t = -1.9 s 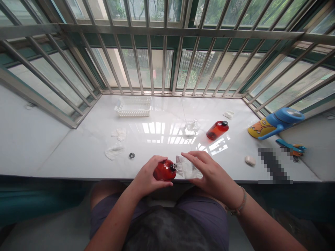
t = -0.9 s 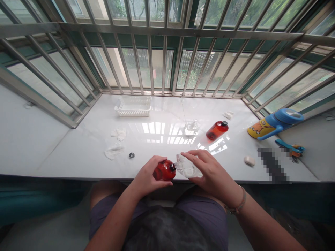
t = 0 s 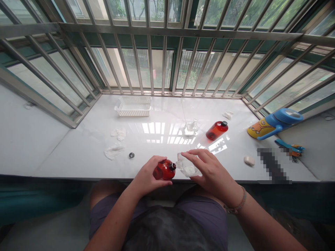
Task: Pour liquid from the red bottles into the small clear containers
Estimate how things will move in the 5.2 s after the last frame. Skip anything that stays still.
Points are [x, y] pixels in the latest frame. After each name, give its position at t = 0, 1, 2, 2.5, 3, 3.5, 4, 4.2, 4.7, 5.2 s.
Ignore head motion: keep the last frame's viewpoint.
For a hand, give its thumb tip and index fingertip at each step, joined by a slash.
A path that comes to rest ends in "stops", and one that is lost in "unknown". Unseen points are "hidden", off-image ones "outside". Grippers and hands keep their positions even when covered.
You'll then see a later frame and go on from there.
right hand: [196, 171]/[182, 154] [197, 170]/[180, 155] [196, 170]/[179, 156] [196, 170]/[179, 155] [194, 168]/[178, 156] [191, 164]/[179, 156] stops

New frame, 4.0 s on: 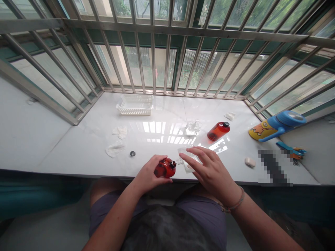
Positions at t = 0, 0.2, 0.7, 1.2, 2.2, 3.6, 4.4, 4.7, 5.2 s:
small clear square container: [188, 160] [188, 160] [188, 160] [188, 159] [187, 158] [184, 160] [180, 160] stops
right hand: [195, 164]/[181, 155] [195, 163]/[181, 155] [195, 163]/[181, 155] [195, 163]/[180, 155] [194, 163]/[178, 156] [189, 161]/[174, 154] [188, 158]/[171, 155] stops

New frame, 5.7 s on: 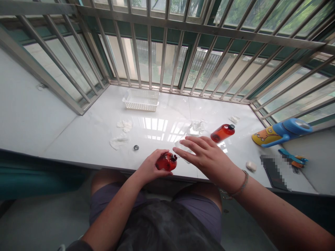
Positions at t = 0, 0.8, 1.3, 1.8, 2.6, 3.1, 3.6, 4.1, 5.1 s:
red bottle: [166, 162] [166, 162] [165, 162] [163, 162] [166, 147] [170, 146] [170, 146] [170, 146] [166, 146]
small black bottle cap: [136, 147] [136, 147] [136, 147] [136, 147] [136, 147] [136, 147] [144, 144] [173, 150] [167, 143]
left hand: [172, 175]/[169, 152] [172, 174]/[169, 152] [172, 174]/[169, 152] [171, 174]/[168, 152] [169, 158]/[161, 139] [138, 150]/[137, 145] [147, 145]/[143, 141] [166, 148]/[164, 147] [169, 153]/[166, 138]
right hand: [191, 154]/[175, 150] [188, 155]/[173, 152] [185, 157]/[172, 154] [189, 154]/[174, 149] [184, 162]/[188, 149] [189, 165]/[202, 149] [187, 164]/[191, 153] [170, 154]/[169, 147] [169, 151]/[173, 134]

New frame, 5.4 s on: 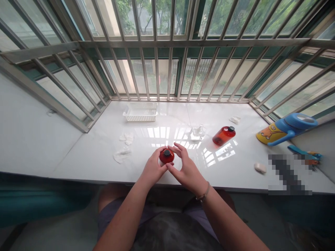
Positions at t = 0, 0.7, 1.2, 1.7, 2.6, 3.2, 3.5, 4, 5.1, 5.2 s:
small white tissue piece: [129, 142] [129, 142] [129, 142] [129, 142] [129, 144] [190, 164] [196, 161] [199, 158] [198, 168] [201, 171]
left hand: [171, 163]/[167, 148] [171, 163]/[167, 148] [172, 163]/[166, 147] [173, 164]/[165, 147] [129, 148]/[129, 144] [189, 168]/[189, 161] [193, 166]/[195, 157] [192, 176]/[186, 151] [191, 170]/[186, 152] [190, 170]/[186, 152]
right hand: [169, 165]/[174, 145] [172, 165]/[178, 148] [171, 169]/[176, 153] [175, 170]/[178, 157] [199, 170]/[200, 163] [191, 172]/[194, 162] [195, 166]/[198, 158] [198, 162]/[203, 154] [197, 174]/[201, 160] [198, 173]/[203, 163]

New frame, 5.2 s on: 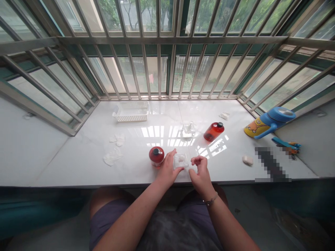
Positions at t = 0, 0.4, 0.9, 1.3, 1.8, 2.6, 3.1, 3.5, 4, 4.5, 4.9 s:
red bottle: [157, 156] [157, 156] [157, 156] [157, 156] [167, 153] [192, 142] [192, 142] [192, 142] [192, 142] [191, 138] [192, 124]
red bottle: [214, 132] [214, 132] [214, 132] [214, 132] [214, 132] [214, 132] [211, 131] [197, 116] [167, 155] stops
small clear square container: [181, 161] [180, 161] [180, 162] [204, 157] [217, 152] [219, 146] stops
small clear square container: [188, 130] [188, 130] [188, 130] [188, 130] [188, 130] [188, 130] [186, 128] [152, 133] [137, 147] stops
small black bottle cap: [156, 151] [156, 151] [156, 151] [156, 151] [167, 148] [194, 136] [194, 136] [194, 136] [194, 136] [195, 131] [195, 116]
small white tissue piece: [192, 168] [190, 168] [182, 159] hidden hidden hidden hidden hidden hidden hidden hidden
left hand: [182, 168]/[177, 150] [181, 167]/[176, 150] [180, 166]/[176, 150] [158, 180]/[153, 177] [170, 162]/[166, 148] [180, 142]/[178, 132] [188, 134]/[185, 123] [156, 138]/[152, 128] [140, 151]/[129, 137] [146, 167]/[146, 167] [147, 168]/[147, 170]
right hand: [189, 170]/[193, 159] [187, 168]/[191, 161] [181, 159]/[186, 157] [204, 155]/[212, 154] [218, 149]/[223, 142] [221, 144]/[226, 136] [213, 122]/[216, 123] [201, 109]/[204, 109] [164, 153]/[167, 151] [187, 141]/[187, 130] [190, 131]/[191, 119]

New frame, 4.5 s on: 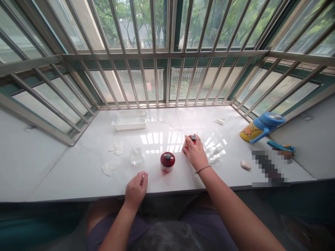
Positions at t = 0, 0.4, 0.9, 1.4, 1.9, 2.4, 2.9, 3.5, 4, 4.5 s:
red bottle: [189, 144] [189, 131] stops
small clear square container: [214, 151] [214, 151] [213, 152] [205, 135] stops
small black bottle cap: [193, 138] [192, 124] stops
left hand: [146, 176]/[146, 176] [147, 177]/[147, 178] [147, 177]/[146, 182] [177, 166]/[168, 149] [175, 173]/[174, 163] [177, 173]/[165, 159] [175, 171]/[163, 153] [177, 174]/[167, 157] [177, 174]/[165, 153] [177, 173]/[170, 157]
right hand: [186, 148]/[186, 137] [188, 138]/[188, 126] [208, 161]/[208, 155] [188, 148]/[187, 142] [164, 167]/[170, 162] [168, 172]/[170, 160] [162, 167]/[159, 162] [165, 168]/[159, 156] [166, 167]/[159, 153] [169, 164]/[165, 164]

